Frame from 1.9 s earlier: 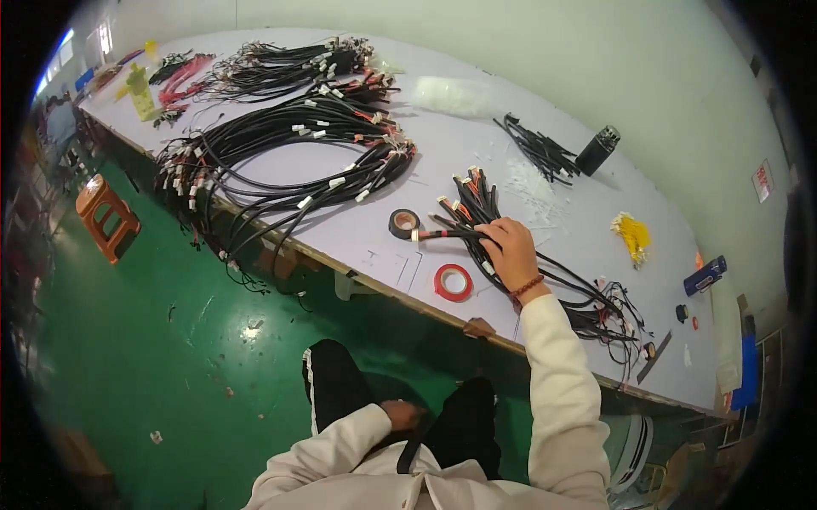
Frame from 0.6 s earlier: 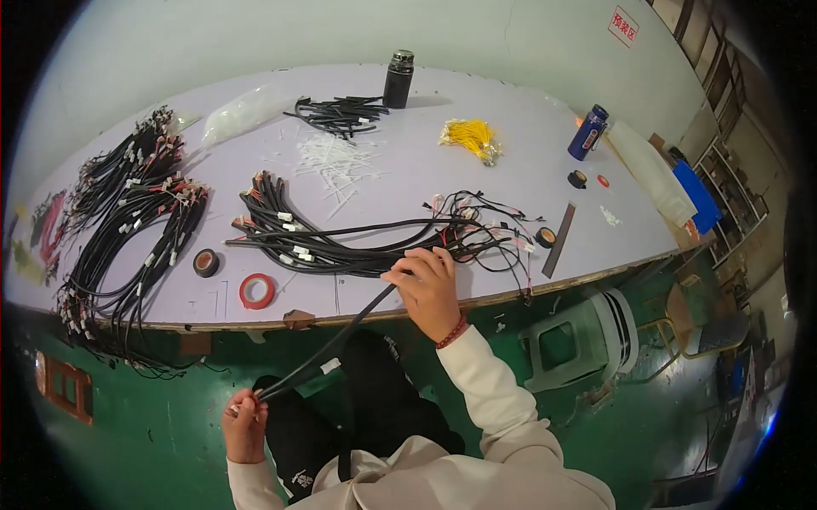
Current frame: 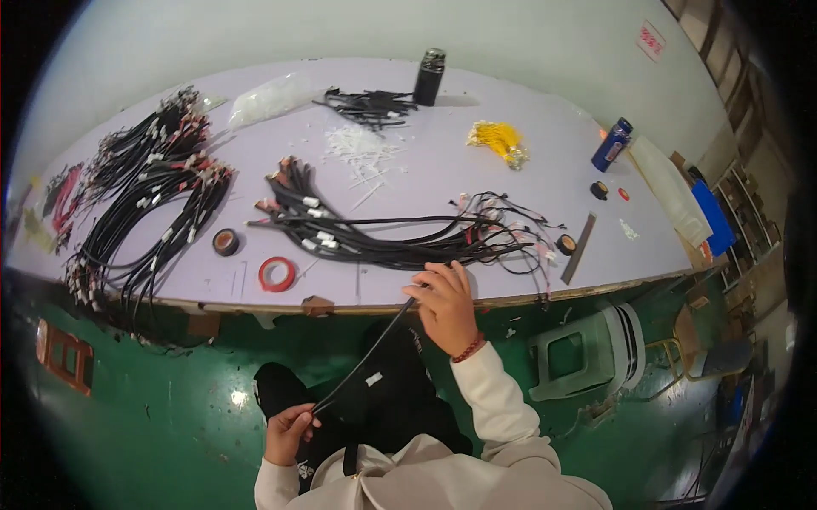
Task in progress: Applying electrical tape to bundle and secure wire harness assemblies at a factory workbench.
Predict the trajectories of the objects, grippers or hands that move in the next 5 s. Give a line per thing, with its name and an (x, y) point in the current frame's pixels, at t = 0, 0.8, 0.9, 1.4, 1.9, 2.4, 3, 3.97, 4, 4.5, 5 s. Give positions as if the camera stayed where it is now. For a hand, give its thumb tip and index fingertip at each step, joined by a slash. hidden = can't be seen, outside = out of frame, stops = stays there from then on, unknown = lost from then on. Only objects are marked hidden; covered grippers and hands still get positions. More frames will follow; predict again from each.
black wire harness with white connectors: (379, 342) (370, 349) (372, 345) (370, 320) (325, 317) (350, 314) (364, 342) (362, 344) (361, 344) (373, 350) (374, 324)
white zip tie: hidden hidden hidden (367, 197) (351, 282) (336, 394) (335, 403) (333, 401) (332, 402) (338, 400) (338, 412)
left hand: (308, 416)/(314, 408) (300, 404)/(306, 399) (296, 403)/(303, 397) (293, 405)/(302, 398) (287, 401)/(299, 380) (315, 401)/(324, 376) (331, 412)/(341, 394) (326, 409)/(328, 391) (325, 408)/(328, 390) (337, 413)/(337, 397) (337, 422)/(338, 406)
right hand: (429, 300)/(412, 292) (435, 303)/(417, 294) (433, 301)/(416, 292) (384, 194)/(375, 191) (376, 169)/(378, 168) (358, 411)/(352, 407) (358, 419)/(347, 411) (342, 413)/(351, 415) (342, 413)/(350, 415) (349, 397)/(353, 391) (326, 395)/(329, 390)

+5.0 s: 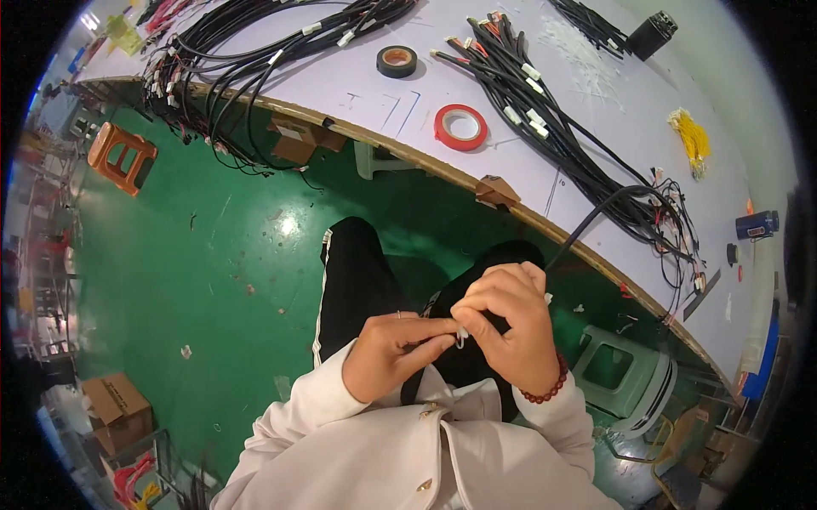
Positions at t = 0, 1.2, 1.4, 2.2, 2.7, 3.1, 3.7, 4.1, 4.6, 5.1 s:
black wire harness with white connectors: (559, 254) (497, 344) (493, 339) (479, 333) (477, 334) (482, 343) (479, 349) (483, 342) (488, 355) (485, 351)
white zip tie: (461, 335) (458, 318) (461, 320) (451, 313) (452, 314) (454, 314) (454, 316) (453, 316) (458, 323) (452, 317)
left hand: (448, 344)/(460, 326) (435, 317)/(445, 314) (436, 318)/(443, 306) (431, 314)/(438, 299) (428, 316)/(441, 307) (434, 322)/(448, 304) (443, 336)/(453, 313) (438, 337)/(448, 309) (443, 342)/(445, 319) (436, 334)/(432, 309)
right hand: (463, 311)/(469, 307) (466, 305)/(469, 305) (466, 304)/(473, 305) (458, 299)/(466, 301) (457, 298)/(465, 300) (459, 293)/(468, 290) (463, 290)/(473, 291) (470, 295)/(483, 295) stops

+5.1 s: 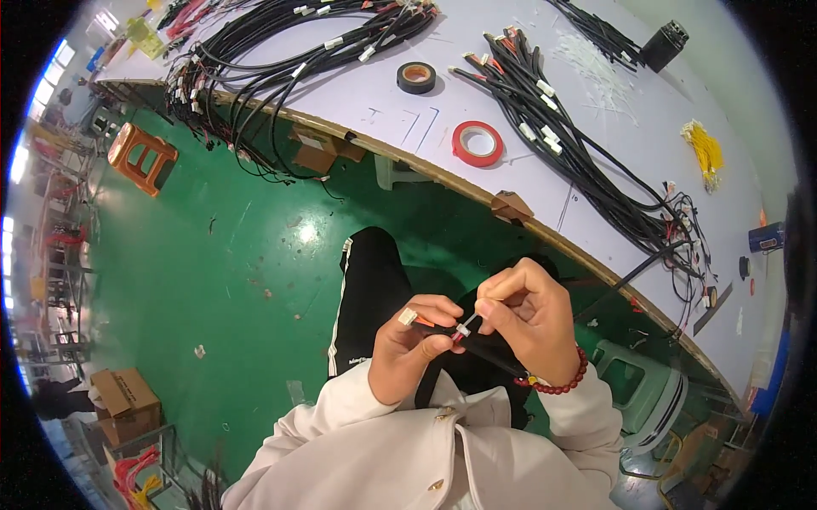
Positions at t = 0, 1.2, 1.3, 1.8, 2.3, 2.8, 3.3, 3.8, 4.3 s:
black wire harness with white connectors: (495, 360) (443, 337) (445, 337) (570, 289) (499, 286) (485, 304) (483, 301) (539, 311) (476, 358)
white zip tie: (465, 326) (460, 334) (461, 334) (415, 264) (244, 243) (282, 252) (270, 251) (313, 249) hidden
left hand: (449, 342)/(446, 318) (459, 358)/(460, 337) (459, 356)/(462, 338) (406, 313)/(400, 300) (235, 273)/(239, 249) (266, 271)/(273, 261) (261, 272)/(266, 258) (302, 269)/(310, 251) (282, 278)/(265, 255)
right hand: (483, 305)/(496, 302) (461, 307)/(473, 307) (463, 307)/(473, 309) (462, 318)/(466, 287) (603, 311)/(609, 300) (614, 330)/(613, 332) (611, 331)/(621, 337) (691, 345)/(692, 334) (545, 369)/(535, 367)

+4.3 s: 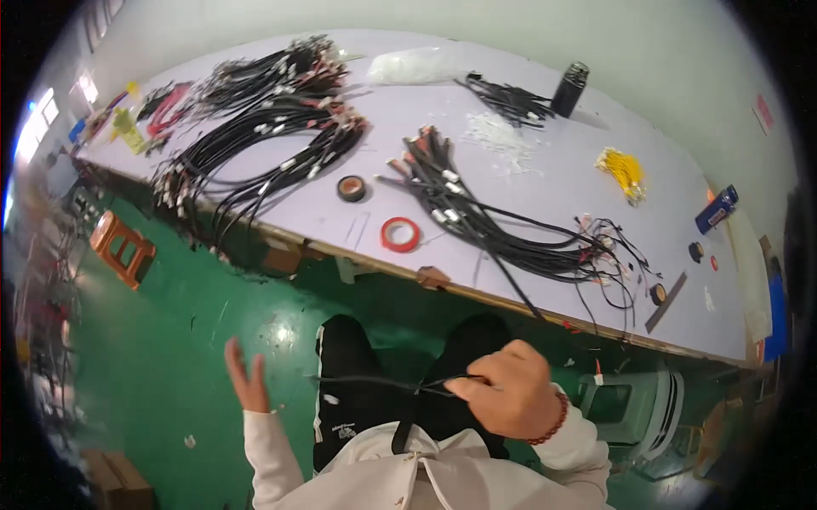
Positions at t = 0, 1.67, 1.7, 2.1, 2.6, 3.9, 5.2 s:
black wire harness with white connectors: (415, 388) (333, 350) (336, 351) (338, 360) (367, 358) (379, 365) (386, 376)
black electrical tape roll: (351, 189) (372, 361) (375, 358) (370, 364) (393, 358) (388, 382) (394, 404)
left hand: (265, 359)/(250, 341) (349, 363)/(350, 345) (353, 366)/(353, 347) (358, 373)/(357, 359) (378, 370)/(379, 355) (383, 376)/(382, 368) (398, 399)/(385, 373)
right hand: (475, 388)/(463, 387) (356, 357)/(364, 355) (359, 353)/(366, 353) (352, 354)/(355, 353) (381, 338)/(380, 344) (388, 371)/(382, 367) (398, 389)/(394, 384)

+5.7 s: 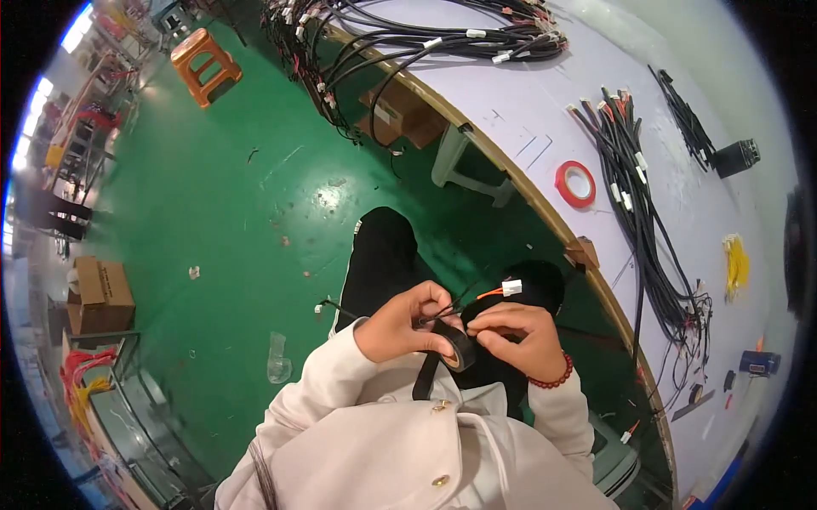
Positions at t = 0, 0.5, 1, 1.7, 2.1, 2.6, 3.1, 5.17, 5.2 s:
black wire harness with white connectors: (447, 312) (443, 323) (446, 333) (466, 310) (472, 307) (481, 307) (459, 308) (296, 376) (297, 375)
black electrical tape roll: (453, 349) (440, 363) (440, 366) (463, 337) hidden hidden hidden hidden hidden
left hand: (451, 351)/(446, 311) (441, 361)/(444, 324) (444, 366)/(449, 340) (475, 333)/(475, 317) (482, 336)/(479, 320) (484, 339)/(478, 323) (475, 338)/(469, 321) (423, 321)/(402, 309) (422, 320)/(401, 308)
right hand: (484, 338)/(476, 322) (471, 356)/(463, 337) (466, 361)/(457, 345) (484, 327)/(481, 320) (490, 326)/(489, 323) (496, 329)/(490, 317) (483, 329)/(478, 319) (424, 299)/(424, 294) (423, 300)/(421, 293)

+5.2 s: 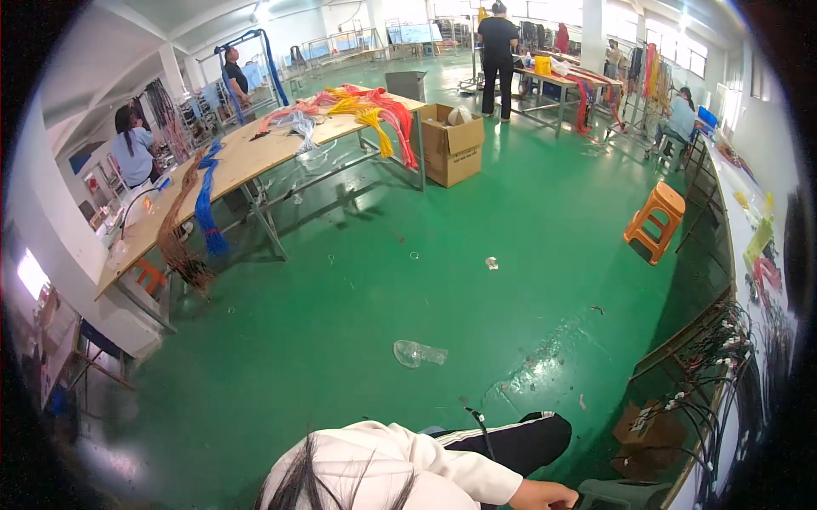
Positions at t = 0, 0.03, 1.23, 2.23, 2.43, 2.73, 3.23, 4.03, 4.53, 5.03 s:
black wire harness with white connectors: (486, 436) (487, 436) outside outside outside outside outside outside stops

